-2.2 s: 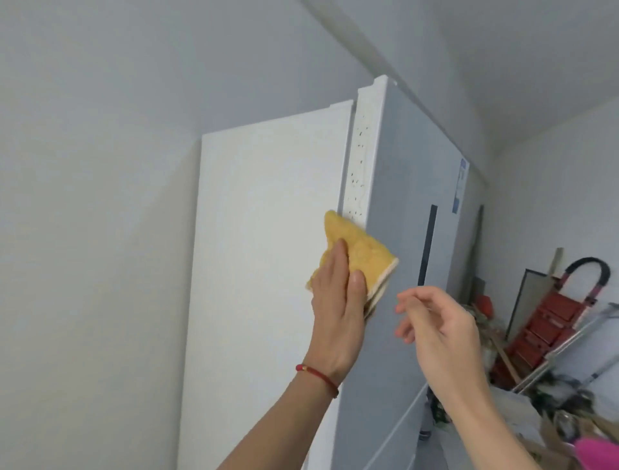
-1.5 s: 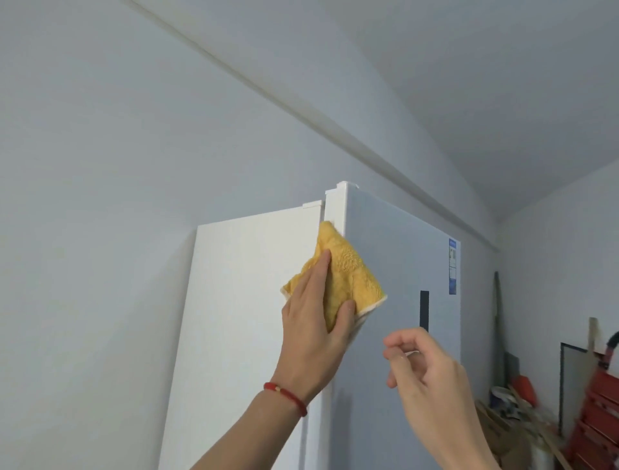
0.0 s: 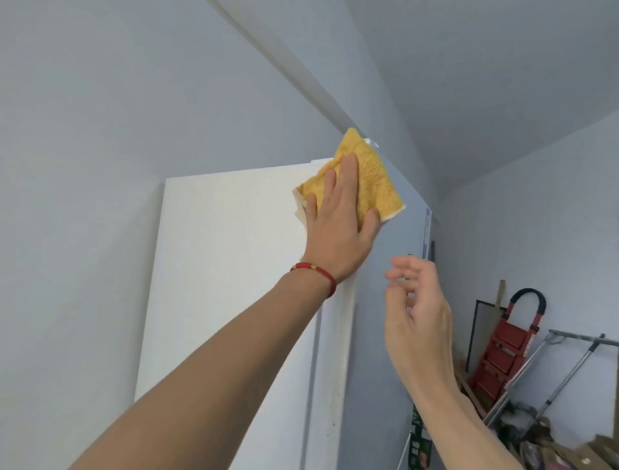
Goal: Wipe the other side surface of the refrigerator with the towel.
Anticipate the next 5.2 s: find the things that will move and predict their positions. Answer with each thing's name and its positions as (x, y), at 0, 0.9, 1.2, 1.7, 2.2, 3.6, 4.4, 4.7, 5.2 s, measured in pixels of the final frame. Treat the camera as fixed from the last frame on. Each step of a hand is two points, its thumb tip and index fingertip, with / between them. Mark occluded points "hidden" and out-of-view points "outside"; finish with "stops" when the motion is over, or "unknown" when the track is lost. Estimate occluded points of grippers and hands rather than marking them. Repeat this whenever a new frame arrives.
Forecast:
yellow towel with white trim: (350, 184) (326, 390) (329, 346) (322, 446) outside outside outside outside outside
left hand: (373, 208)/(349, 155) (349, 423)/(323, 361) (352, 374)/(326, 314) outside/(314, 407) outside outside outside outside outside
right hand: (396, 282)/(391, 263) (352, 258)/(367, 220) (349, 266)/(369, 222) (369, 331)/(369, 296) (377, 412)/(371, 388) outside outside outside outside

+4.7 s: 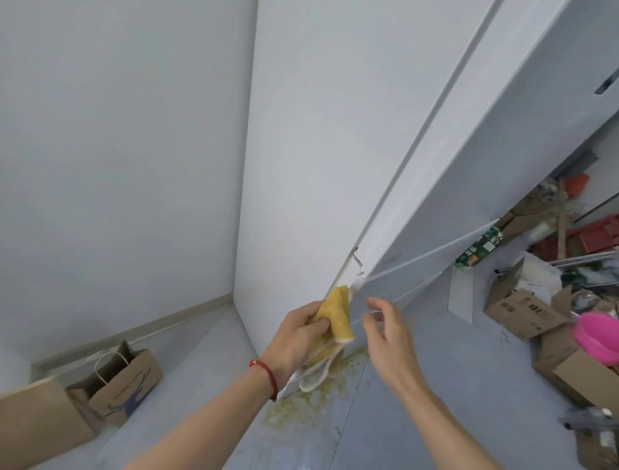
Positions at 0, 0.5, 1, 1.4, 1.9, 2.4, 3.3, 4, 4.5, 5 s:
yellow towel with white trim: (329, 329) (318, 328) (310, 315) (360, 279) (353, 293) (323, 325) (304, 344) (292, 367) stops
left hand: (323, 323)/(339, 316) (305, 313)/(313, 307) (254, 278)/(269, 272) (251, 297)/(262, 292) (254, 306)/(264, 300) (255, 316)/(263, 310) (264, 373)/(270, 358) (262, 399)/(266, 392) (257, 393)/(262, 381) (260, 365)/(265, 360)
right hand: (364, 314)/(360, 304) (349, 304)/(347, 308) (317, 305)/(317, 309) (331, 321)/(343, 272) (362, 304)/(352, 296) (328, 347)/(311, 320) (311, 356)/(305, 340) (296, 378)/(297, 377) (292, 384)/(290, 369) (288, 375)/(289, 367)

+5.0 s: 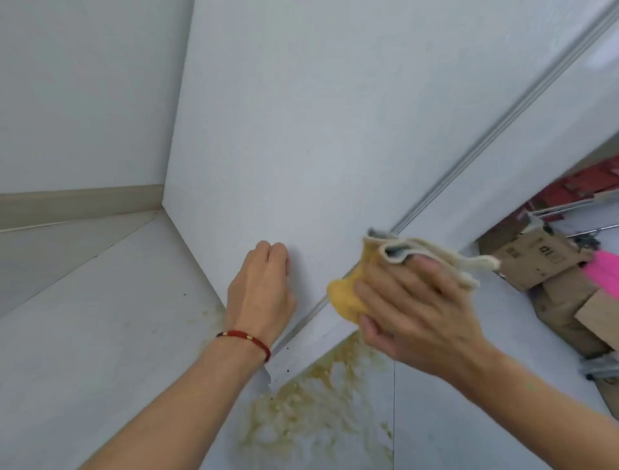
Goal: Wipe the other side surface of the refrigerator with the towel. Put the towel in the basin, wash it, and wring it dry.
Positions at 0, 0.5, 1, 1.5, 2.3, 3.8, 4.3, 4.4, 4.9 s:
yellow towel with white trim: (392, 276) (306, 358) (324, 330) (301, 349) (391, 277) (393, 263) (148, 287) (53, 259) hidden
left hand: (264, 289)/(281, 274) (243, 319)/(257, 330) (213, 325)/(228, 331) (187, 337)/(205, 343) (242, 309)/(260, 311) (270, 229)/(311, 213) (123, 262)/(116, 259) (33, 222)/(20, 244) unknown
right hand: (369, 297)/(368, 276) (318, 375)/(300, 346) (309, 349)/(304, 330) (303, 373)/(297, 367) (373, 314)/(376, 306) (348, 282)/(349, 287) (195, 236)/(149, 252) (159, 215)/(104, 234) unknown

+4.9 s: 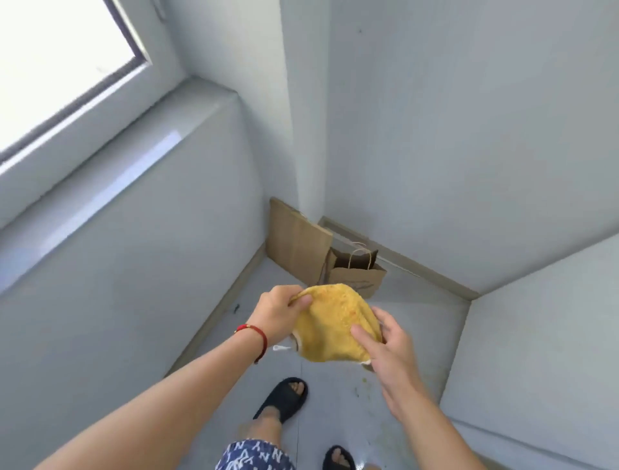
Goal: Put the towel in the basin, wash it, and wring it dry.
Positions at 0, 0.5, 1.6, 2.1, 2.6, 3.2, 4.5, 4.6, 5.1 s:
yellow towel with white trim: (334, 324) outside outside outside outside outside outside outside outside
left hand: (309, 295)/(299, 313) outside outside outside outside outside outside outside outside
right hand: (351, 328)/(362, 309) outside/(205, 449) outside outside outside outside outside outside outside

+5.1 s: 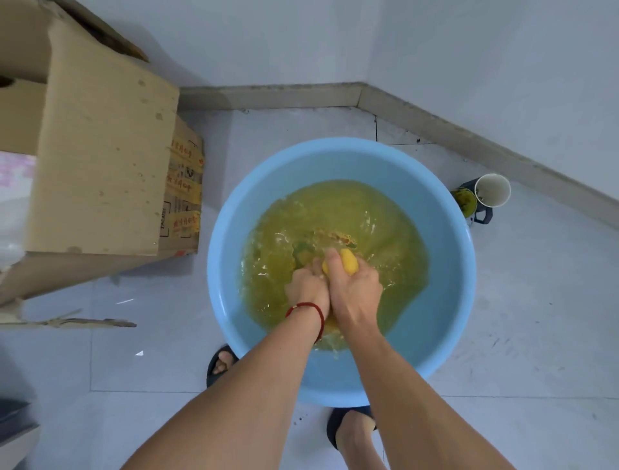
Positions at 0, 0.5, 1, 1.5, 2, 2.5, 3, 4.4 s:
yellow towel with white trim: (336, 272) (353, 284) (356, 302) (429, 310) (357, 298) (398, 314) (349, 288) (396, 330)
left hand: (314, 256)/(329, 280) (351, 238)/(358, 267) (337, 380)/(359, 281) (403, 339)/(412, 286) (322, 281)/(340, 269) (319, 260)/(358, 261) (310, 282)/(312, 280) (361, 300)/(359, 284)
right hand: (334, 251)/(332, 274) (391, 285)/(397, 229) (410, 310)/(375, 250) (523, 279)/(428, 239) (373, 357)/(380, 334) (466, 239)/(390, 276) (355, 333)/(359, 313) (406, 384)/(364, 328)

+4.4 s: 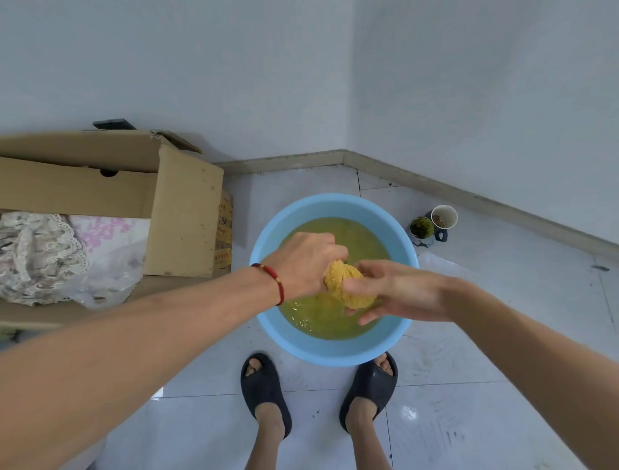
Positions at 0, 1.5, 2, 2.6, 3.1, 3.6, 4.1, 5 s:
yellow towel with white trim: (346, 283) (352, 293) (363, 300) (345, 276) (343, 268) (321, 231) hidden hidden
left hand: (334, 276)/(332, 268) (341, 266)/(362, 246) (338, 255)/(337, 267) (338, 285)/(335, 287) (341, 297)/(334, 285) (311, 227)/(315, 177) unknown
right hand: (338, 286)/(333, 284) (355, 263)/(291, 294) (331, 308)/(334, 321) (355, 266)/(345, 252) (360, 269)/(350, 248) (313, 244)/(343, 237) unknown

